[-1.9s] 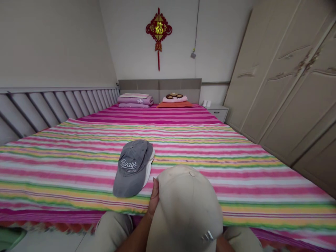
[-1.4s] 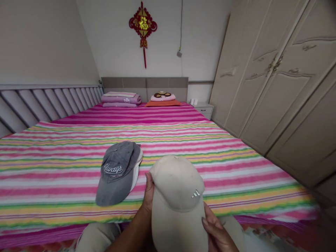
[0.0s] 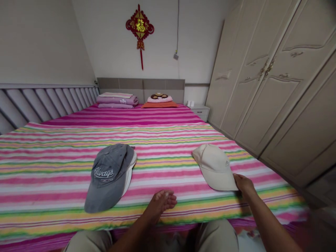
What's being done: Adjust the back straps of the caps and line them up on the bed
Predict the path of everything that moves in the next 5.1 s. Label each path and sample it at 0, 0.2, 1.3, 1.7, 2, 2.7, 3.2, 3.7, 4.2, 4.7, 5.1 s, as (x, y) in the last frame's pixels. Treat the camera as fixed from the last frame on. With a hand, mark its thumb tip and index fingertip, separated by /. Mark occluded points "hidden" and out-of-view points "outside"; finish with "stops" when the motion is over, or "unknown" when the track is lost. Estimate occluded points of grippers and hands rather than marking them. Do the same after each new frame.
beige baseball cap: (215, 167) (216, 168) (210, 171) stops
grey "Always" cap: (109, 176) (109, 176) (109, 176) (109, 176) (108, 176) (151, 212) (159, 216) (157, 215) (160, 218) (156, 240) (154, 251)
left hand: (169, 191)/(173, 194) (170, 191)/(173, 194) (129, 191)/(130, 184) (87, 208)/(83, 207) (90, 204)/(88, 203) (127, 243)/(134, 222) (124, 201)/(135, 196) (122, 180)/(138, 180) (126, 200)/(137, 189) (135, 204)/(140, 197) (140, 206)/(146, 203)
right hand: (233, 173)/(231, 177) (235, 174)/(233, 178) (185, 221)/(179, 213) unknown

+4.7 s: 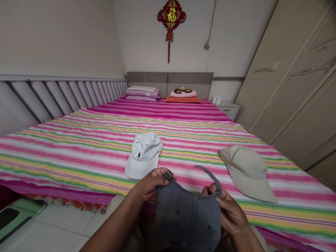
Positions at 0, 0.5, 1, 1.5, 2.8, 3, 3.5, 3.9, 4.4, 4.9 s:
grey "Always" cap: (188, 217) (186, 225) (184, 228) (182, 225) (183, 230) (183, 229) (184, 224) (185, 226) (188, 224) (183, 228)
left hand: (171, 182)/(174, 178) (177, 185)/(180, 184) (180, 188)/(180, 185) (180, 189)/(179, 184) (181, 191)/(178, 186) (181, 192)/(178, 187) (181, 191)/(179, 191) (174, 200)/(172, 198) (183, 197)/(183, 188) (186, 200)/(183, 200)
right hand: (217, 198)/(212, 191) (209, 190)/(202, 185) (198, 182)/(194, 184) (187, 186)/(188, 192) (187, 186)/(187, 196) (187, 185)/(185, 190) (181, 196)/(181, 191) (183, 200)/(185, 198) (188, 190)/(192, 190) (190, 186)/(192, 189)

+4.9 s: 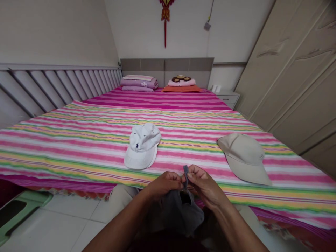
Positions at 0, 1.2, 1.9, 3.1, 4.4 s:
grey "Always" cap: (182, 211) (181, 212) (182, 214) (172, 212) (184, 211)
left hand: (185, 187)/(182, 187) (181, 185)/(179, 185) (183, 187)/(180, 186) (185, 181)/(181, 183) (176, 178)/(179, 181)
right hand: (188, 174)/(190, 176) (184, 182)/(191, 188) (190, 182)/(189, 185) (179, 196)/(173, 194) (189, 179)/(191, 189)

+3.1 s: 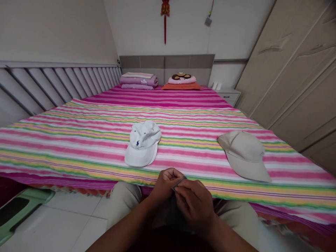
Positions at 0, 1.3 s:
grey "Always" cap: (172, 209) (185, 208)
left hand: (185, 178)/(182, 180) (177, 175)/(179, 178)
right hand: (180, 193)/(174, 191) (189, 176)/(192, 186)

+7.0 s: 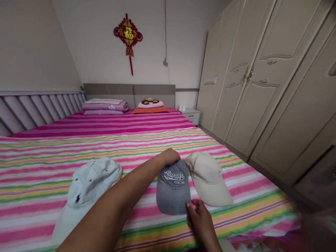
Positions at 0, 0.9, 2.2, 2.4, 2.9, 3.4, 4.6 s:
grey "Always" cap: (173, 185) (177, 181) (166, 189) stops
white cap with polo logo: (87, 189) (87, 189) (87, 189) (87, 189) (83, 197) (104, 199) outside
left hand: (180, 161)/(176, 161) (178, 175)/(179, 172) (103, 226)/(107, 228) (78, 238)/(79, 244) (68, 233)/(64, 233) outside/(84, 242) (81, 251)/(101, 237)

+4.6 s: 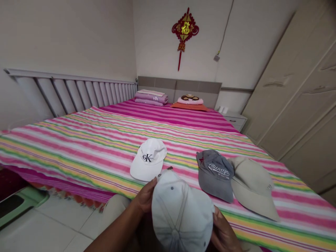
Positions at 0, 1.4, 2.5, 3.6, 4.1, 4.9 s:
white cap with polo logo: (181, 213) (174, 230) (172, 233) (172, 237) (171, 238) (172, 240)
left hand: (160, 182)/(167, 182) (175, 184)/(175, 180) (171, 185)/(176, 184) (177, 193)/(179, 188) (178, 195)/(181, 191) (176, 196)/(178, 191)
right hand: (210, 214)/(201, 205) (214, 192)/(210, 197) (192, 195)/(196, 208) (185, 194)/(189, 205) (182, 195)/(187, 204) (184, 198)/(187, 211)

